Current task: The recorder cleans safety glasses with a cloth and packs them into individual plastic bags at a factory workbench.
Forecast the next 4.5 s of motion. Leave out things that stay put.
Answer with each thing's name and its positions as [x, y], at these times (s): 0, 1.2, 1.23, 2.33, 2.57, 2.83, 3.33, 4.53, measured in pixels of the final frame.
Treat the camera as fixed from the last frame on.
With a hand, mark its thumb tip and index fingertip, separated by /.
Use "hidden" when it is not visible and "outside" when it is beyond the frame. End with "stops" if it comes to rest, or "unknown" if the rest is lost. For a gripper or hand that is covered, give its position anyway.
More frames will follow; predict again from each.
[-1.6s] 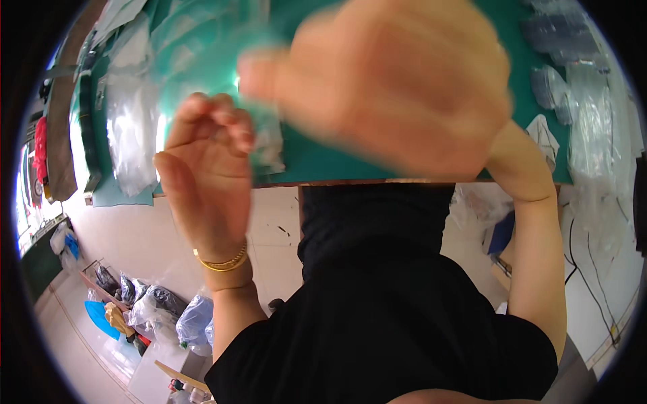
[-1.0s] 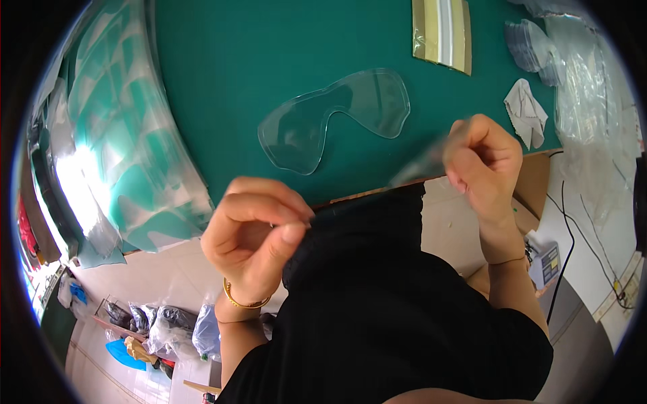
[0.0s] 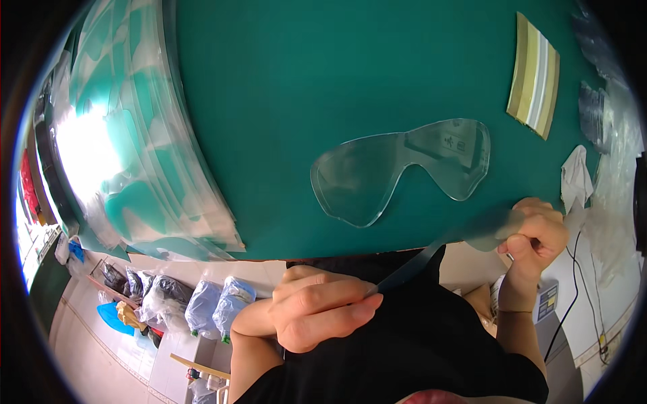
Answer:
goggle-shaped protective film: [443, 245] [409, 144] [409, 145] [414, 134] [403, 130] [398, 129] [407, 138] [366, 166]
shiny yellow striped squeegee card: [534, 77] [534, 77] [534, 77] [555, 105] [516, 147] [522, 145] [506, 150] [437, 109]
left hand: [371, 292]/[359, 309] [320, 178]/[291, 151] [320, 178]/[291, 151] [330, 164]/[313, 143] [328, 164]/[309, 141] [324, 164]/[302, 141] [330, 171]/[307, 144] [323, 188]/[283, 146]

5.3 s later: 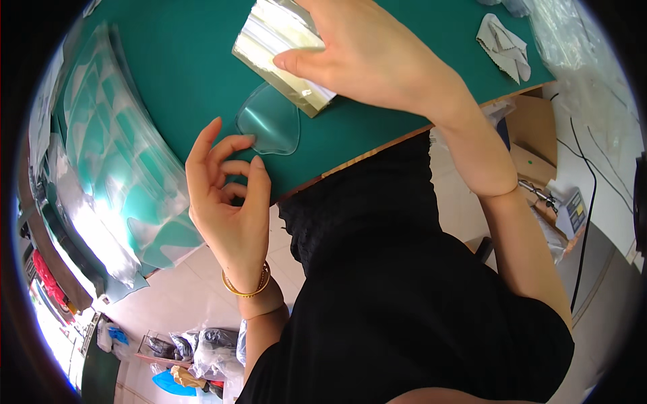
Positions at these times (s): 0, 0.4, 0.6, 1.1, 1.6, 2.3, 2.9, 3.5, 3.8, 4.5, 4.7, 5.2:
clear goggle lens: [271, 113] [271, 113] [271, 113] [291, 81] hidden hidden hidden hidden hidden hidden hidden hidden
goggle-shaped protective film: [271, 113] [271, 113] [271, 113] [300, 77] hidden hidden hidden hidden hidden hidden hidden hidden
clear goggle lens: hidden hidden hidden outside outside [302, 68] stops
shiny yellow striped squeegee card: [287, 55] [261, 106] [353, 28] outside stops
white wiping cloth: [503, 47] [503, 47] [503, 47] [503, 47] [503, 47] [503, 47] [437, 54] [253, 136] [274, 130] [351, 73] [316, 68] [504, 49]
left hand: [257, 162]/[220, 123] [255, 169]/[221, 137] [218, 181]/[203, 156] [293, 90]/[279, 66] unknown
right hand: [296, 58]/[303, 17] [270, 125]/[265, 69] [348, 17]/outside outside outside [431, 23]/[431, 2] [427, 49]/[442, 18] [283, 130]/[270, 128] [281, 127]/[279, 121] [344, 67]/[351, 62] [320, 60]/[328, 55] [513, 32]/[512, 25]

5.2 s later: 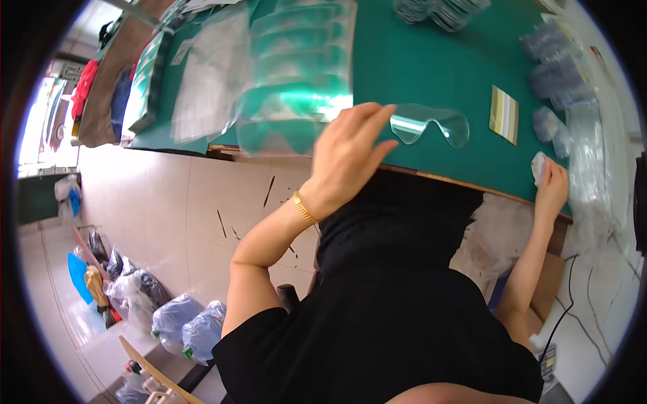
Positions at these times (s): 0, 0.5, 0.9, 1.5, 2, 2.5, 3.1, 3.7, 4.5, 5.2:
goggle-shaped protective film: [293, 131] [291, 119] [286, 121] [371, 37] [377, 59] [457, 167] [433, 123] [431, 123] [430, 125] [430, 116]
shiny yellow striped squeegee card: [503, 114] [503, 114] [503, 114] [503, 114] [503, 114] [503, 114] [503, 114] [503, 114] [503, 114] [476, 116]
left hand: [382, 140]/[380, 106] [247, 116]/[246, 118] [256, 100]/[260, 100] [227, 105]/[216, 99] [353, 72]/[364, 70] [414, 150]/[408, 139] [396, 125]/[386, 105] [396, 122]/[381, 100] stops
right hand: [550, 161]/[552, 157] [365, 67]/[355, 57] [268, 105]/[279, 97] outside/[405, 8] [452, 117]/[465, 76] [491, 157]/[494, 156] [471, 134]/[473, 146] [468, 135]/[473, 146] [467, 137]/[471, 147] [475, 120]/[489, 109]

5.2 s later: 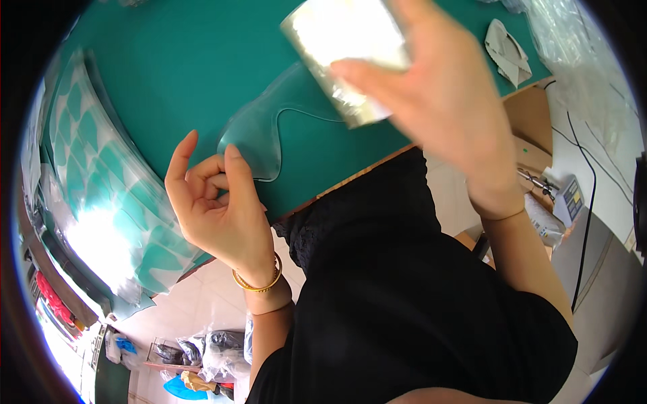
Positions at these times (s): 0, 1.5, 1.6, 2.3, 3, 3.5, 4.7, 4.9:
clear goggle lens: [275, 104] [275, 104] [275, 104] [275, 104] [271, 89] hidden hidden hidden
goggle-shaped protective film: [273, 101] [258, 131] [251, 153] [316, 73] [266, 89] hidden hidden hidden
clear goggle lens: hidden hidden hidden hidden outside outside [282, 104] [282, 104]
shiny yellow striped squeegee card: [346, 56] [289, 67] [244, 90] [226, 134] [408, 5] stops
white wiping cloth: [508, 53] [508, 53] [508, 53] [508, 53] [508, 53] [508, 53] [253, 119] [257, 164]
left hand: [232, 151]/[195, 140] [225, 159]/[185, 150] [232, 161]/[195, 148] [242, 190]/[206, 166] [256, 104]/[243, 78] unknown
right hand: [348, 66]/[366, 21] [303, 83]/[324, 49] [271, 113]/[286, 74] [252, 146]/[262, 104] outside outside [279, 125]/[266, 123] [282, 165]/[273, 162]

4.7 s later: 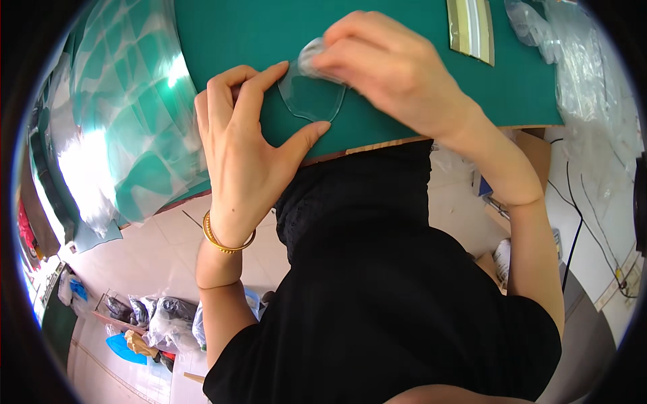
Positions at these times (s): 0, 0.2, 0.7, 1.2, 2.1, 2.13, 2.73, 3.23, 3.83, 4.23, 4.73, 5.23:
goggle-shaped protective film: hidden hidden hidden [148, 177] [161, 200] [151, 205] [220, 42] [438, 180] [356, 65] [352, 66] [353, 66] [349, 72]
white wiping cloth: [314, 59] [296, 104] [431, 79] [535, 89] stops
clear backing sheet with film cutouts: [136, 116] [136, 116] [136, 116] [137, 129] [110, 115] [110, 110] [133, 89] stops
left hand: [307, 125]/[283, 68] [308, 127]/[283, 72] [307, 125]/[277, 71] [134, 197]/[110, 195] [133, 219]/[134, 212] [134, 218]/[136, 210] [156, 249]/[123, 217] [331, 205]/[303, 183] [292, 98]/[264, 71] [286, 95]/[254, 71] [288, 93]/[255, 68] unknown
right hand: [336, 73]/[330, 63] [323, 110]/[319, 103] [435, 72]/[444, 73] [553, 64]/[553, 52] [120, 223]/[133, 197] [118, 217]/[132, 193] [262, 105]/[230, 140] [481, 128]/[460, 82] [429, 66]/[433, 77] [425, 69]/[431, 81] stops

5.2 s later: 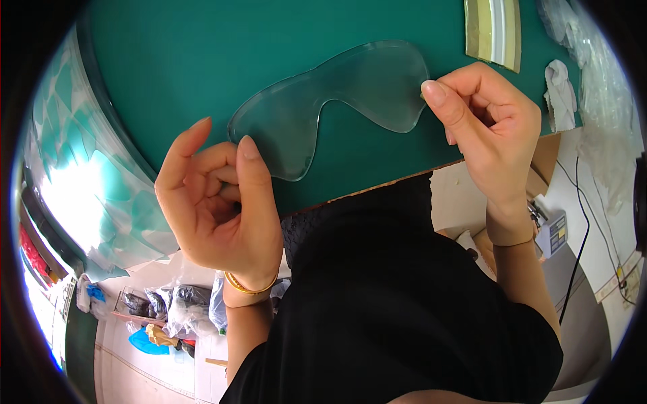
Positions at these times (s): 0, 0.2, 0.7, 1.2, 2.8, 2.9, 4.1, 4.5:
goggle-shaped protective film: [329, 85] [334, 81] [324, 77] [318, 76] [341, 61] stops
shiny yellow striped squeegee card: [492, 30] [492, 30] [494, 30] [456, 49] [284, 74] [304, 57] [226, 131] [221, 125]
right hand: [427, 88]/[438, 102] [433, 89]/[444, 103] [495, 9]/[536, 4] [452, 77]/[499, 63] [300, 101]/[334, 37] [314, 85]/[354, 20] [242, 148]/[262, 85] [238, 145]/[259, 79]

